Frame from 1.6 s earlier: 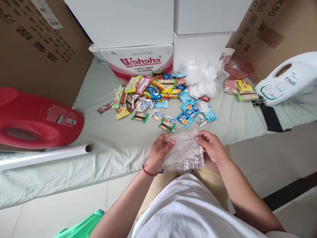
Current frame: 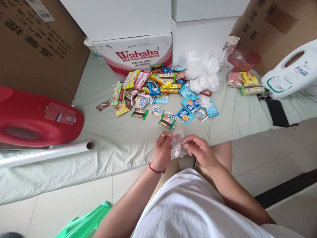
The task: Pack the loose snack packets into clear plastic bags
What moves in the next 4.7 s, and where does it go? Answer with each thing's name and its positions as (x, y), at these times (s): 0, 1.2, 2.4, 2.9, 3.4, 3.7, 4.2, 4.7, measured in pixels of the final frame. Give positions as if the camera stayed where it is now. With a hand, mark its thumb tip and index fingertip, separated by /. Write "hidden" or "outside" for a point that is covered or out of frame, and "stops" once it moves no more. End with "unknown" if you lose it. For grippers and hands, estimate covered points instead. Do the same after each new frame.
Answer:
clear plastic sheet: (177, 144) (190, 137) (172, 142) (170, 143) (172, 144) (189, 141) (206, 135) (193, 136)
left hand: (174, 133)/(172, 139) (185, 140)/(181, 140) (153, 131)/(156, 135) (146, 133)/(153, 136) (155, 134)/(161, 138) (150, 143)/(162, 143) (180, 148)/(178, 152) (172, 148)/(172, 149)
right hand: (185, 143)/(184, 144) (183, 141)/(184, 140) (184, 128)/(180, 125) (166, 129)/(165, 131) (171, 128)/(171, 129) (176, 125)/(176, 126) (177, 126)/(175, 128) (182, 146)/(182, 137)

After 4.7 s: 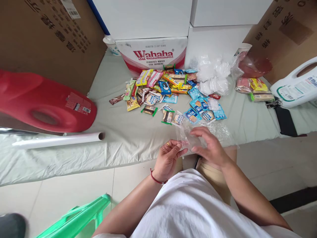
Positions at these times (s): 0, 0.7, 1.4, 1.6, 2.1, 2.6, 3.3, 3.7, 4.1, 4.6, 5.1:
clear plastic sheet: (201, 136) (194, 142) (178, 148) (183, 138) (182, 139) (186, 140) (183, 140) stops
white and blue biscuit packet: (178, 118) (178, 118) (178, 118) (178, 118) (178, 118) (178, 118) (178, 120) (183, 120) (166, 120) (173, 103) (185, 119)
brown snack packet with green ends: (168, 117) (168, 117) (168, 117) (168, 117) (168, 117) (168, 117) (168, 117) (168, 117) (164, 118) (171, 105) (182, 119)
left hand: (182, 144)/(180, 147) (176, 143)/(173, 145) (150, 124)/(148, 124) (155, 117)/(157, 118) (150, 117)/(151, 116) (154, 119)/(150, 114) (167, 147)/(168, 134) (159, 143)/(161, 131) (160, 144)/(162, 131) (160, 144)/(162, 131) (164, 136)/(166, 125)
right hand: (191, 144)/(191, 136) (187, 141)/(189, 143) (207, 133)/(212, 133) (211, 109)/(213, 111) (205, 127)/(205, 122) (173, 154)/(168, 145) (185, 120)/(176, 121) (187, 121)/(180, 118) (165, 120)/(162, 122) (173, 104)/(176, 98) unknown

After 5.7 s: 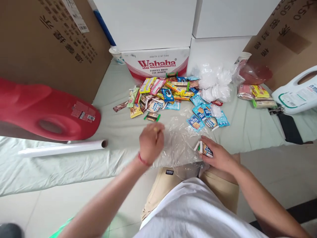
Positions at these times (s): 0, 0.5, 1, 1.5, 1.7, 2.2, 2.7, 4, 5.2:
clear plastic sheet: (181, 140) (187, 146) (181, 146) (181, 146) (181, 146) (185, 141) (185, 150) (167, 145) (195, 136)
white and blue biscuit packet: (206, 149) (221, 150) (180, 142) (181, 139) (182, 139) (182, 139) (182, 139) (180, 139) (191, 136)
brown snack packet with green ends: (201, 147) (215, 146) hidden hidden hidden hidden hidden hidden hidden
left hand: (163, 131)/(170, 127) (166, 141)/(167, 129) (161, 138)/(163, 125) (160, 139)/(162, 126) (157, 133)/(160, 124) (159, 126)/(162, 124) (165, 151)/(175, 147) (138, 145)/(143, 140) (184, 140)/(189, 135)
right hand: (200, 155)/(198, 140) (215, 153)/(212, 140) (184, 147)/(174, 133) (183, 146)/(177, 133) (185, 131)/(182, 119) (190, 118)/(187, 118) (201, 141)/(196, 141) (184, 129)/(184, 131) (203, 129)/(204, 124)

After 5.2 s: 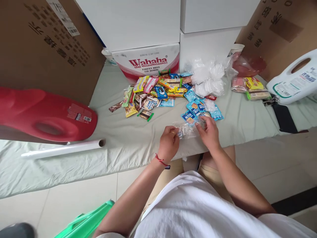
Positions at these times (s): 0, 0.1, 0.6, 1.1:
clear plastic sheet: (188, 131) (189, 131) (184, 129) (174, 133)
left hand: (178, 136)/(182, 131) (177, 136)/(183, 130) (178, 136)/(183, 131) (166, 138)/(171, 130)
right hand: (195, 124)/(197, 118) (195, 125)/(200, 122) (183, 122)/(184, 125) (171, 142)/(167, 134)

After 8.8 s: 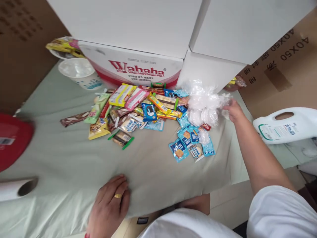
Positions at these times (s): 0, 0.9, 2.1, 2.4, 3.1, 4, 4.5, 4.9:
white paper cup with blue leaf print: (81, 73) (83, 81) (203, 61) (243, 54) (201, 150) (231, 92) (246, 64) (246, 64)
left hand: (126, 187)/(130, 185) (88, 80)/(86, 83) (191, 149)/(195, 150) (192, 148)/(194, 148) (193, 149)/(190, 138) (191, 145)/(191, 147) (190, 147)/(192, 147) (136, 107)/(142, 105)
right hand: (221, 101)/(227, 98) (218, 151)/(214, 148) unknown

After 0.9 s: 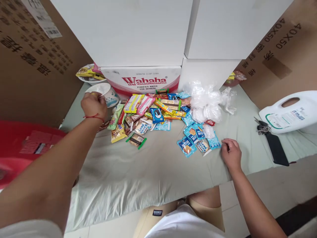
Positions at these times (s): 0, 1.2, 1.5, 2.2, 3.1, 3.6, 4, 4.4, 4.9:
white paper cup with blue leaf print: (103, 96) (195, 64) (229, 53) (201, 136) (222, 86) (232, 61) stops
white bowl of snack packets: (91, 75) (91, 75) (91, 75) (91, 75) (91, 75) (91, 75) (91, 75) (92, 75) (95, 90)
left hand: (107, 95)/(105, 97) (198, 143)/(201, 144) (198, 143)/(200, 142) (198, 141)/(195, 133) (196, 139)/(198, 142) (196, 141)/(199, 142) (146, 110)/(151, 108) (101, 89)/(98, 80) (104, 98)/(103, 96)

